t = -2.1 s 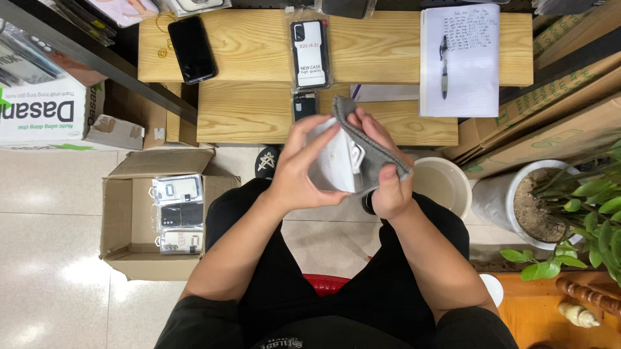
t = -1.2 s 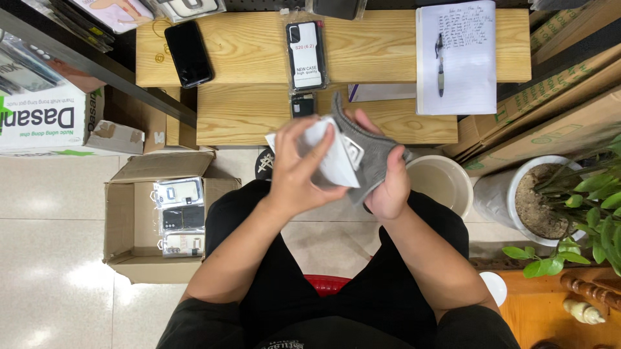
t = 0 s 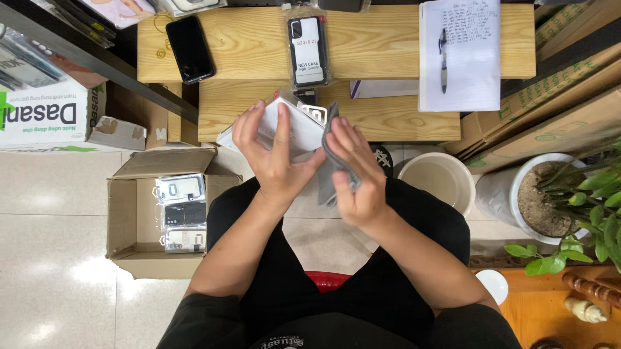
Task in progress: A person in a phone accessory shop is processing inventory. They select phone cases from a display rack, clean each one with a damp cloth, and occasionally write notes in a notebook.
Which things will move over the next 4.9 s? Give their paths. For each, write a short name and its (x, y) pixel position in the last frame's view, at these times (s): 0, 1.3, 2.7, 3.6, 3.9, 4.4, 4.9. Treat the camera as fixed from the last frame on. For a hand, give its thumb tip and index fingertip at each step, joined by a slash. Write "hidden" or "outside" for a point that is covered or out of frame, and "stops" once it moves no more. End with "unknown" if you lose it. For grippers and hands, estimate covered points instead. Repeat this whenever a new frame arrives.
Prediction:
dark phone case in white retail box: (288, 130) (311, 135) (325, 150) (289, 122) (296, 147) (300, 155) (294, 135)
gray cleaning cloth: (331, 160) (370, 150) (366, 151) (356, 150) (346, 131) (346, 139) (334, 145)
left hand: (327, 137)/(286, 109) (341, 156)/(309, 107) (346, 182)/(323, 116) (319, 144)/(283, 93) (342, 175)/(332, 121) (347, 176)/(338, 122) (336, 156)/(291, 93)
right hand: (341, 175)/(329, 138) (410, 142)/(364, 113) (395, 145)/(352, 113) (359, 131)/(353, 122) (350, 151)/(335, 116) (337, 154)/(329, 118) (331, 164)/(318, 135)

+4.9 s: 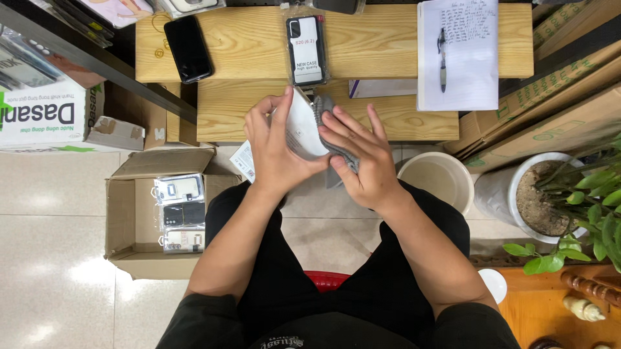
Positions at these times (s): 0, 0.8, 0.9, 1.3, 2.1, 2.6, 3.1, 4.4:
dark phone case in white retail box: (294, 134) (291, 130) (295, 132) (293, 128) (324, 163) (324, 167) (332, 168) (307, 135)
gray cleaning cloth: (335, 143) (344, 158) (347, 156) (338, 158) (371, 151) (367, 151) (376, 143) (355, 156)
left hand: (337, 155)/(291, 92) (329, 146)/(280, 92) (334, 151)/(286, 96) (327, 146)/(283, 92) (343, 205)/(335, 128) (340, 209)/(338, 132) (351, 210)/(345, 133) (336, 158)/(303, 102)
right hand: (331, 163)/(319, 134) (352, 147)/(331, 129) (355, 144)/(334, 129) (343, 165)/(325, 144) (409, 152)/(355, 119) (396, 150)/(354, 112) (403, 138)/(361, 103) (378, 147)/(343, 122)

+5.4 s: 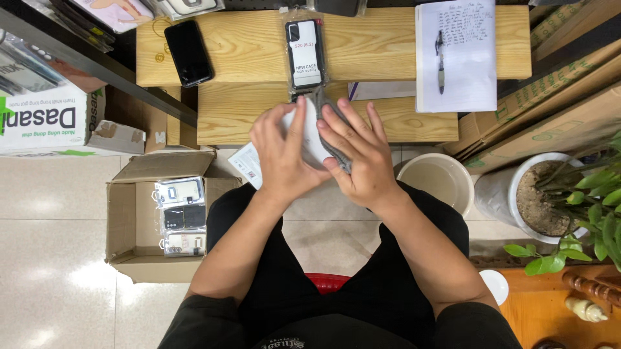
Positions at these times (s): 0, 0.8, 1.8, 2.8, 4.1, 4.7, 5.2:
dark phone case in white retail box: (296, 143) (298, 138) (316, 170) (266, 115) (300, 145) (314, 162) (276, 118)
gray cleaning cloth: (333, 136) (349, 156) (335, 121) (289, 187) (306, 159) (335, 131) (281, 171)
left hand: (342, 160)/(304, 104) (326, 142)/(272, 99) (308, 130)/(305, 113) (252, 103)/(246, 96) (289, 117)/(283, 107) (311, 126)/(304, 114) (261, 105)/(257, 99)
right hand: (322, 163)/(317, 126) (369, 152)/(344, 130) (341, 171)/(323, 129) (333, 229)/(287, 197) (316, 221)/(292, 175) (339, 178)/(319, 137) (292, 234)/(267, 187)

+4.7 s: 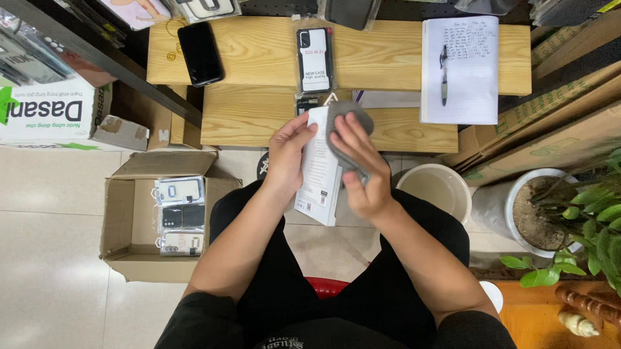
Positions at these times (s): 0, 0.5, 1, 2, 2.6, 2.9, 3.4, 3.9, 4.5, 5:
dark phone case in white retail box: (321, 165) (284, 120) (296, 128) (285, 118) (260, 108) (291, 121) (310, 135) (318, 149) (289, 118) (306, 125)
gray cleaning cloth: (347, 134) (294, 170) (344, 165) (297, 176) (333, 199) (381, 138) (383, 125) (339, 117) (302, 171) (312, 158)
left hand: (319, 129)/(313, 117) (271, 107)/(267, 101) (278, 102)/(272, 94) (270, 102)/(271, 92) (233, 92)/(271, 92) (263, 104)/(309, 98) (292, 116)/(330, 110) (303, 118)/(341, 116) (243, 97)/(309, 91) (269, 110)/(325, 106)
right hand: (349, 179)/(331, 139) (303, 231)/(279, 186) (387, 150)/(387, 158) (306, 226)/(285, 189) (362, 155)/(322, 164) (418, 101)/(382, 112) (416, 97)/(407, 118) (310, 175)/(304, 126) (280, 231)/(266, 191) (294, 205)/(281, 166)

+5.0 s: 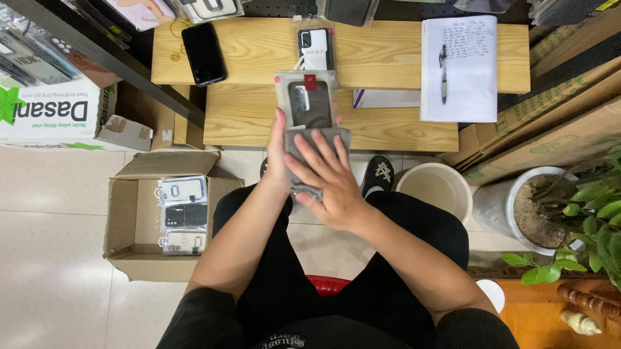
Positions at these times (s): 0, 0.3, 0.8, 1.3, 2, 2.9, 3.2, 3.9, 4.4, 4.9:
dark phone case in white retail box: (310, 124) (326, 156) (337, 155) (333, 135) (328, 130) (281, 111) (298, 120) (248, 108) (286, 132) (313, 100)
gray cleaning cloth: (315, 155) (342, 127) (382, 110) (379, 111) (368, 123) (348, 153) (314, 148) (330, 161) (354, 138) (379, 140)
left hand: (274, 109)/(328, 106) (311, 124)/(345, 118) (321, 126)/(360, 133) (294, 117)/(326, 116) (295, 111)/(328, 110) (239, 104)/(284, 90) (256, 110)/(298, 101) (233, 119)/(244, 112) (294, 173)/(298, 110) (277, 101)/(266, 87)
right hand: (298, 201)/(285, 163) (316, 165)/(311, 122) (399, 106)/(383, 82) (389, 103)/(378, 90) (375, 141)/(355, 98) (363, 186)/(346, 138) (293, 195)/(288, 156) (352, 161)/(340, 156) (369, 137)/(355, 124) (365, 128)/(371, 114)

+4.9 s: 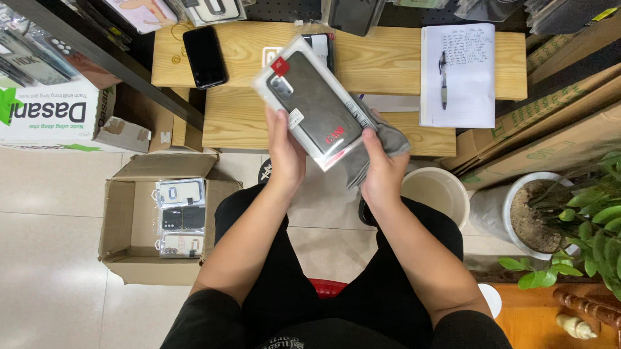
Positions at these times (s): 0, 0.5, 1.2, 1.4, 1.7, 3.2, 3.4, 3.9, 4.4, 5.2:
dark phone case in white retail box: (313, 103) (302, 119) (343, 170) (345, 161) (339, 135) (337, 169) (339, 174) (309, 133) (314, 140) (329, 147)
gray cleaning cloth: (379, 143) (311, 162) (377, 119) (380, 126) (360, 164) (391, 116) (367, 121) (317, 168) (380, 145) (326, 161)
left hand: (278, 104)/(267, 89) (262, 106)/(316, 94) (324, 153)/(355, 138) (336, 165)/(341, 113) (349, 174)/(324, 98) (310, 152)/(342, 151) (320, 145)/(354, 158) (263, 115)/(322, 101) (281, 111)/(322, 111) (303, 114)/(336, 131)
right hand: (366, 132)/(372, 117) (287, 217)/(279, 171) (375, 135)/(383, 93) (399, 113)/(392, 106) (369, 184)/(355, 134) (396, 177)/(378, 115) (337, 182)/(327, 129) (291, 235)/(275, 192) (432, 139)/(394, 115) (295, 213)/(287, 167)

